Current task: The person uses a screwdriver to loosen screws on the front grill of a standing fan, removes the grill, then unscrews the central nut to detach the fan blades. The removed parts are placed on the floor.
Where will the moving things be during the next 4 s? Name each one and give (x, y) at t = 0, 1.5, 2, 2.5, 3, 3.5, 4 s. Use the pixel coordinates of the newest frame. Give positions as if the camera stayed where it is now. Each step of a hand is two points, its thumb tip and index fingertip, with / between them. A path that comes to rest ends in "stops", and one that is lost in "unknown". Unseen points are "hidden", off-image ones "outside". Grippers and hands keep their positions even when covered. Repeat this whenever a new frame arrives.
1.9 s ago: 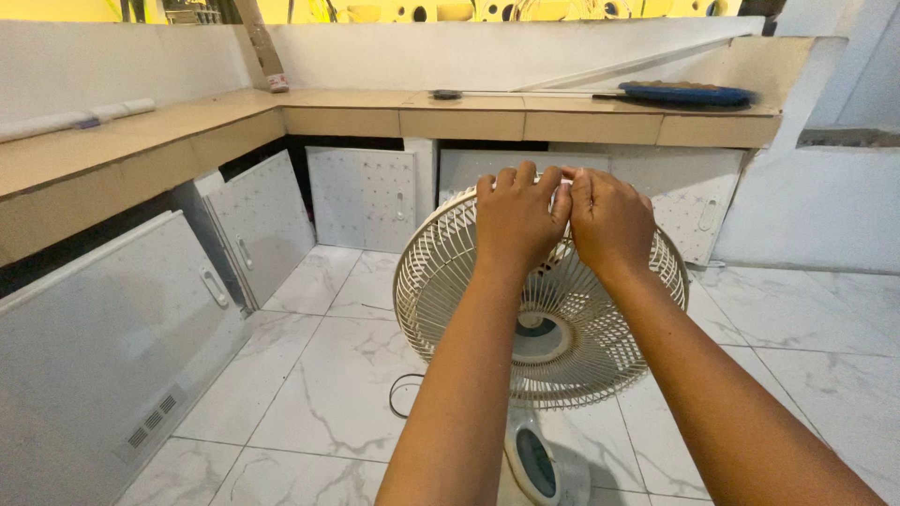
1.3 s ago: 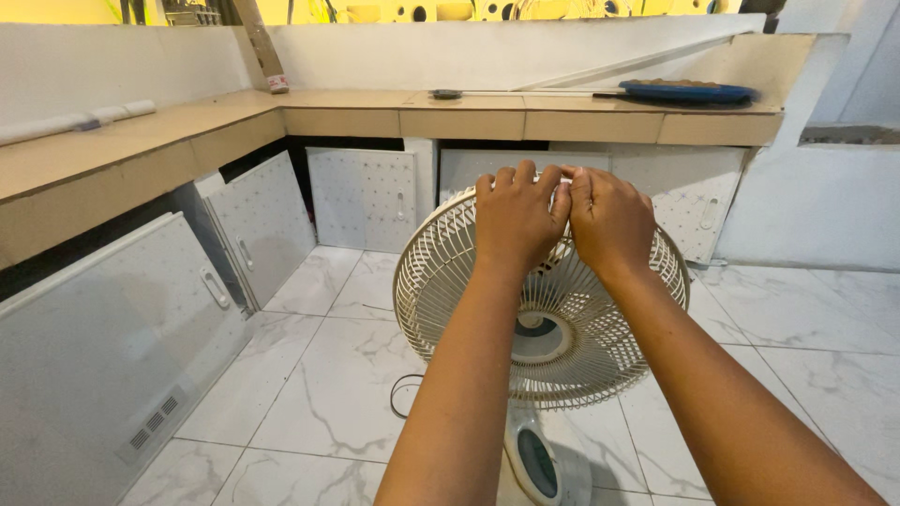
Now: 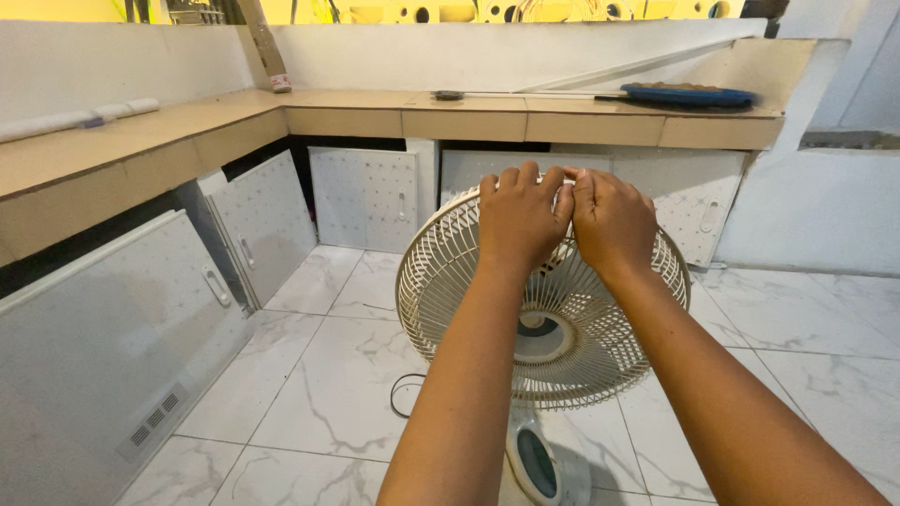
white standing fan: (543, 309) outside stops
left hand: (567, 187)/(558, 176) (570, 455)/(568, 417) outside outside outside outside outside/(627, 468)
right hand: (583, 172)/(567, 177) (574, 439)/(574, 416) outside outside outside outside (626, 479)/(654, 470)

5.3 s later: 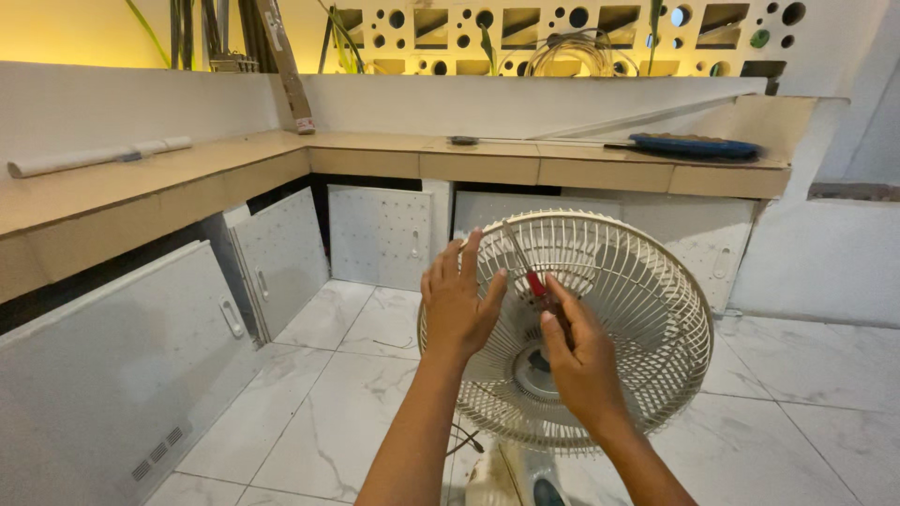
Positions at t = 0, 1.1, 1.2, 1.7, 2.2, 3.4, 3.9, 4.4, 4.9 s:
red-handled screwdriver: (536, 285) (518, 282) (516, 277) (503, 278) (500, 242) (487, 237) (486, 288) (479, 242) (479, 272)
left hand: (505, 274)/(478, 231) (475, 259)/(478, 244) (475, 261)/(478, 246) (471, 261)/(477, 247) (470, 261)/(475, 249) (471, 266)/(469, 257) (476, 266)/(468, 254) (481, 275)/(468, 261) (481, 288)/(473, 245)
right hand: (547, 316)/(550, 280) (551, 312)/(545, 293) (535, 297)/(537, 278) (512, 297)/(518, 290) (515, 237)/(515, 253) (511, 229)/(507, 242) (508, 310)/(514, 301) (500, 244)/(504, 243) (516, 290)/(517, 284)

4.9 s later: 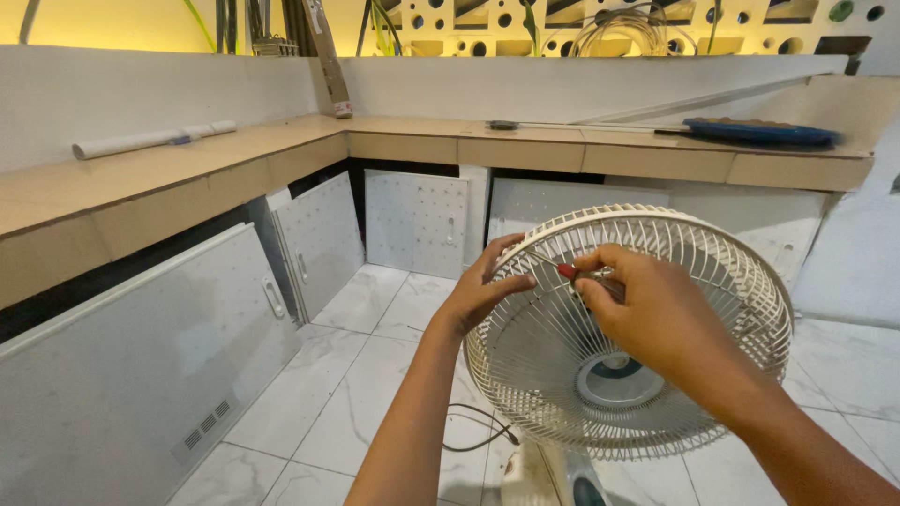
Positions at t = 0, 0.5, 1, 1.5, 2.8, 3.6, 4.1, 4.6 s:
red-handled screwdriver: (567, 271) (556, 281) (549, 286) (537, 294) hidden (515, 235) (597, 256) (671, 242)
left hand: (536, 282)/(525, 235) (503, 266)/(504, 244) (499, 263)/(509, 251) (499, 264)/(507, 250) (498, 276)/(502, 248) (501, 293)/(497, 255) (503, 291)/(508, 257) (625, 294)/(595, 235)
right hand: (583, 287)/(581, 280) (562, 295)/(560, 289) (549, 305)/(555, 295) (537, 313)/(539, 301) (535, 244)/(541, 243) (519, 216)/(517, 236) (615, 260)/(605, 250) (697, 261)/(687, 245)

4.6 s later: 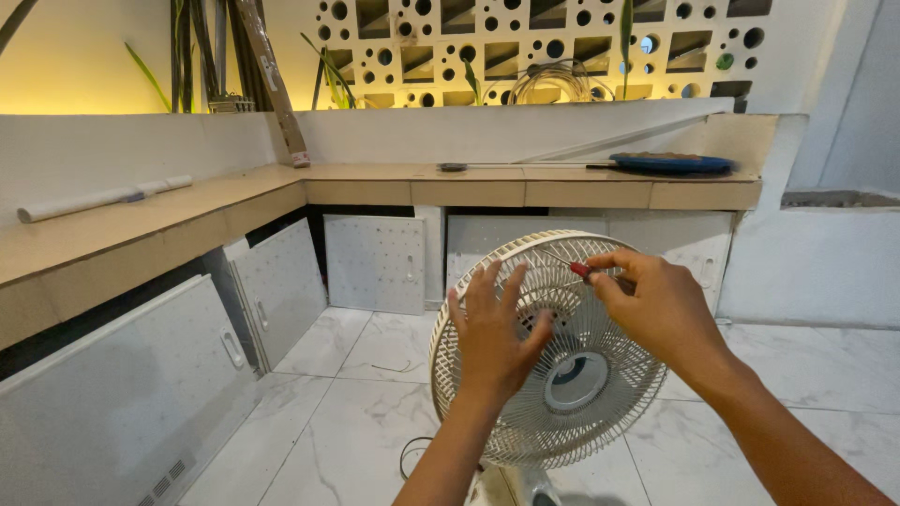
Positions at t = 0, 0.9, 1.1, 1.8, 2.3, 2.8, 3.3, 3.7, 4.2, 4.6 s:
red-handled screwdriver: (579, 268) (557, 278) (558, 276) (553, 264) (562, 228) (585, 216) (665, 283) (687, 320) (701, 334) (698, 335)
white standing fan: (551, 363) (561, 356) (558, 356) (558, 355) (560, 356) (564, 357) (563, 363) (566, 365) (568, 371) (564, 373)
left hand: (548, 315)/(520, 266) (561, 293)/(533, 242) (556, 314)/(528, 253) (522, 246)/(519, 233) (538, 271)/(519, 234) (533, 277)/(533, 241) (522, 274)/(525, 245) (667, 319)/(653, 281) (667, 326)/(650, 296) (669, 330)/(657, 302)
right hand: (599, 283)/(593, 270) (557, 305)/(561, 269) (557, 305)/(562, 275) (560, 290)/(563, 272) (576, 225)/(567, 226) (597, 206)/(604, 209) (682, 298)/(666, 289) (695, 340)/(693, 318) (708, 355)/(707, 332) (700, 355)/(701, 336)

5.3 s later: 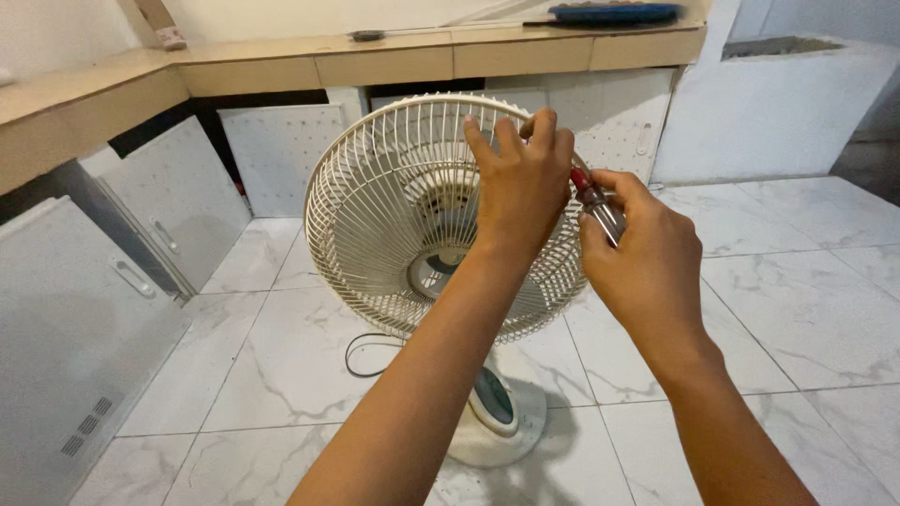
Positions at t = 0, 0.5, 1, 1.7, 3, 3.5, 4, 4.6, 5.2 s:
red-handled screwdriver: (581, 180) (587, 167) (579, 181) (582, 143) (573, 176) (596, 125) (599, 168) (572, 178) (589, 129)
left hand: (547, 159)/(543, 143) (552, 143)/(538, 145) (551, 160)/(538, 149) (546, 143)/(536, 137) (549, 171)/(518, 121) (542, 165)/(518, 128) (550, 174)/(519, 117) (555, 178)/(518, 121) (549, 170)/(520, 135)
right hand: (585, 221)/(592, 180) (591, 182)/(588, 160) (574, 202)/(582, 174) (591, 169)/(599, 145) (569, 213)/(581, 176) (595, 149)/(588, 139) (599, 195)/(606, 169) (572, 208)/(581, 176) (599, 147)/(600, 129)

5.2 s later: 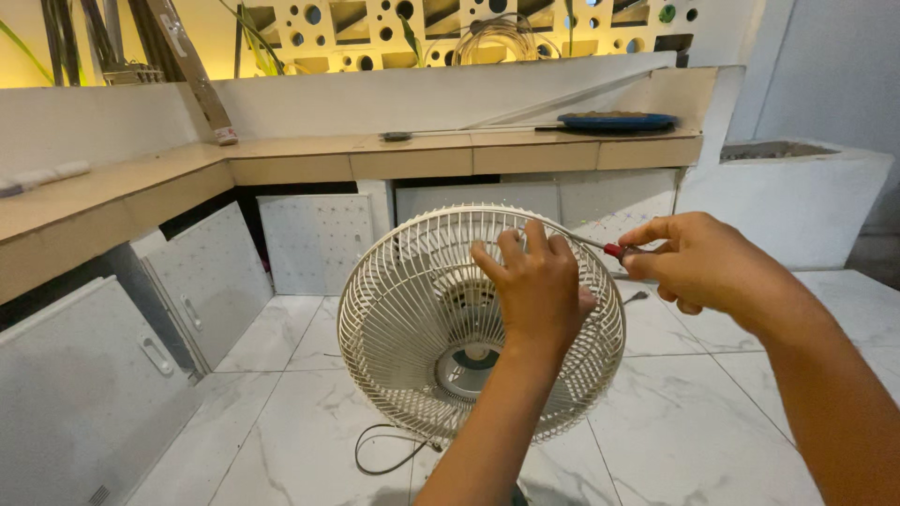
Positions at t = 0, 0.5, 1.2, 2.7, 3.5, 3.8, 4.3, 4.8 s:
red-handled screwdriver: (613, 250) (633, 254) (647, 366) (684, 322) (684, 398) (644, 456) (635, 462) (632, 463)
white standing fan: (478, 349) (484, 354) (480, 360) (486, 355) (482, 360) (482, 364) (483, 365) (490, 368)
left hand: (577, 286)/(548, 254) (583, 292)/(555, 240) (611, 321)/(607, 274) (624, 330)/(612, 290) (618, 354)/(607, 303) (618, 351)/(605, 295) (611, 300)/(605, 288) (617, 413)/(617, 401)
right hand: (624, 268)/(623, 249) (649, 272)/(643, 254) (647, 395)/(652, 368) (698, 339)/(690, 323) (699, 420)/(688, 397) (654, 478)/(648, 464) (644, 479)/(637, 468) (639, 478)/(635, 470)

